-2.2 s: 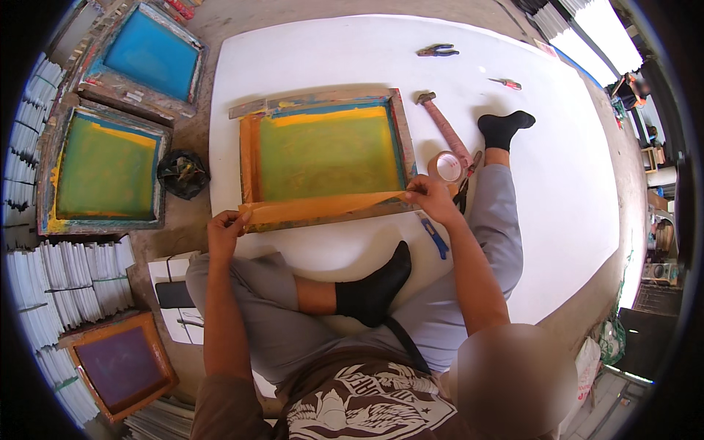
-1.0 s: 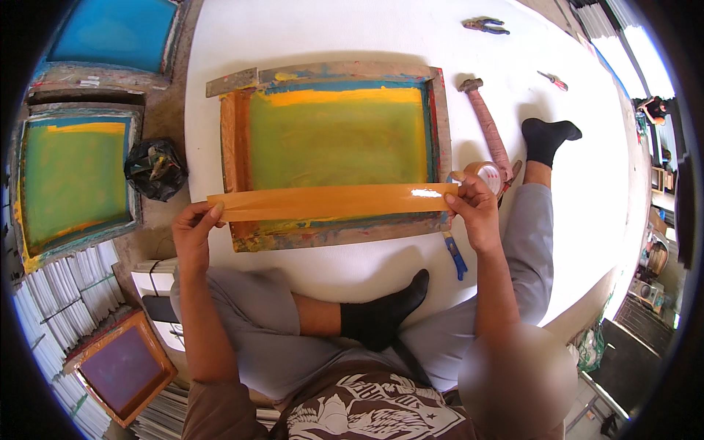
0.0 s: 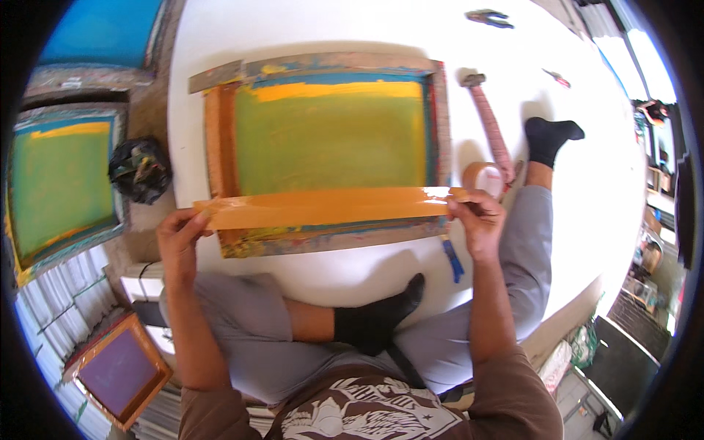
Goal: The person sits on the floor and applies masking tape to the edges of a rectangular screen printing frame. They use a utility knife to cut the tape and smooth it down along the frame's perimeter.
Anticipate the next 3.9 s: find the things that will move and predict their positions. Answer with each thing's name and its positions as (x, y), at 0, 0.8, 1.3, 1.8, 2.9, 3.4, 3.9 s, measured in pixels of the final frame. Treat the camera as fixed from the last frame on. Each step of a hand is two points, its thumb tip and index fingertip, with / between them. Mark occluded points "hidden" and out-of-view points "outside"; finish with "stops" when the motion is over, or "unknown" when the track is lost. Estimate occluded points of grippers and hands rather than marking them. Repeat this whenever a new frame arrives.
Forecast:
strip of brown tape: (332, 205) (329, 206) (334, 213) (336, 212) (336, 231) stops
left hand: (201, 215)/(200, 210) (214, 212)/(207, 209) (217, 226)/(217, 218) (208, 219)/(209, 210) (225, 244)/(229, 235) (228, 253)/(236, 243) (226, 252)/(237, 241)
right hand: (451, 204)/(456, 195) (455, 203)/(460, 197) (449, 209)/(450, 201) (448, 216)/(459, 200) (440, 222)/(442, 216) stops

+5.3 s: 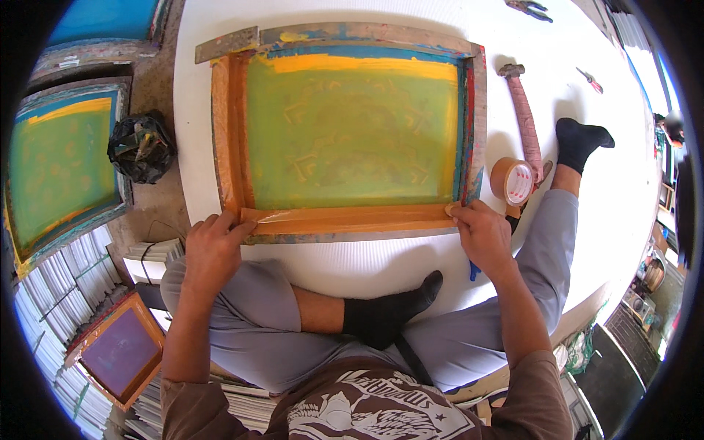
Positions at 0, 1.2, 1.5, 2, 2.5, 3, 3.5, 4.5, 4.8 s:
left hand: (234, 236)/(248, 223) (232, 237)/(247, 224) (233, 236)/(247, 222) (235, 234)/(248, 221) (238, 231)/(251, 220) (238, 231)/(250, 218) (246, 224)/(248, 215) (244, 218)/(244, 217) (244, 218)/(243, 217)
right hand: (461, 220)/(455, 212) (468, 220)/(460, 212) (466, 219)/(455, 213) (464, 219)/(452, 210) (464, 219)/(452, 208) (464, 218)/(450, 209) (464, 214)/(447, 206) stops

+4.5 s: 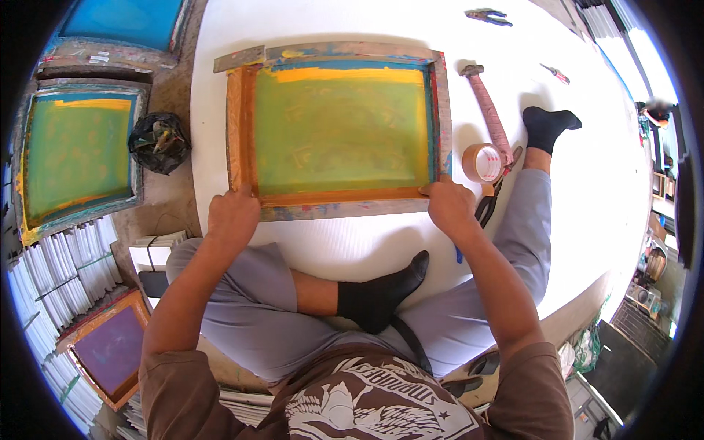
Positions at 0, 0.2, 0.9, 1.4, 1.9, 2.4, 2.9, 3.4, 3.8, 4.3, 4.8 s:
left hand: (247, 209)/(246, 209) (246, 209)/(245, 209) (252, 207)/(253, 189) (305, 235)/(304, 198) (295, 225)/(291, 201) (243, 206)/(236, 198) (247, 205)/(239, 208) (246, 198)/(239, 206) (248, 195)/(240, 206) (247, 195)/(238, 206) (239, 191)/(233, 208)
right hand: (438, 198)/(425, 192) (437, 198)/(425, 192) (447, 193)/(440, 177) (412, 220)/(408, 193) (406, 216)/(403, 195) (353, 220)/(348, 199) (297, 223)/(287, 201) (285, 222)/(272, 203) (279, 224)/(266, 204) (276, 222)/(265, 204) (274, 224)/(260, 201)

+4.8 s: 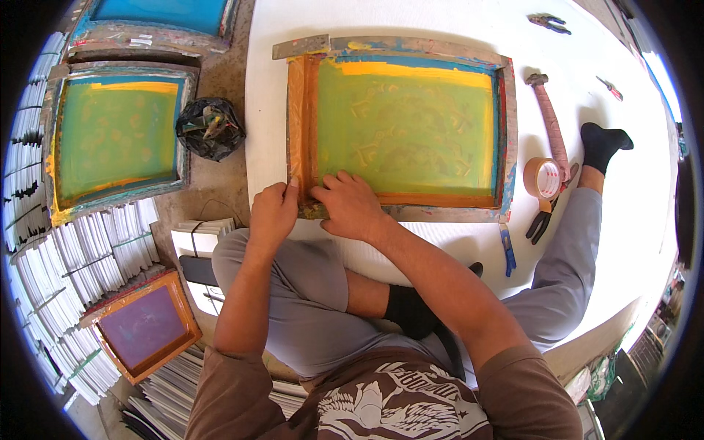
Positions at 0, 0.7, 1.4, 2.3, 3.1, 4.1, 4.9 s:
left hand: (297, 183)/(288, 199) (305, 193)/(297, 197) (300, 179)/(297, 190) (299, 179)/(299, 190) (292, 172)/(296, 184) (295, 171)/(299, 182) (352, 220)/(351, 184)
right hand: (330, 220)/(318, 194) (327, 221)/(319, 199) (321, 221)/(320, 200) (324, 221)/(322, 194) (313, 223)/(315, 203) (316, 224)/(321, 199) (364, 223)/(365, 196)

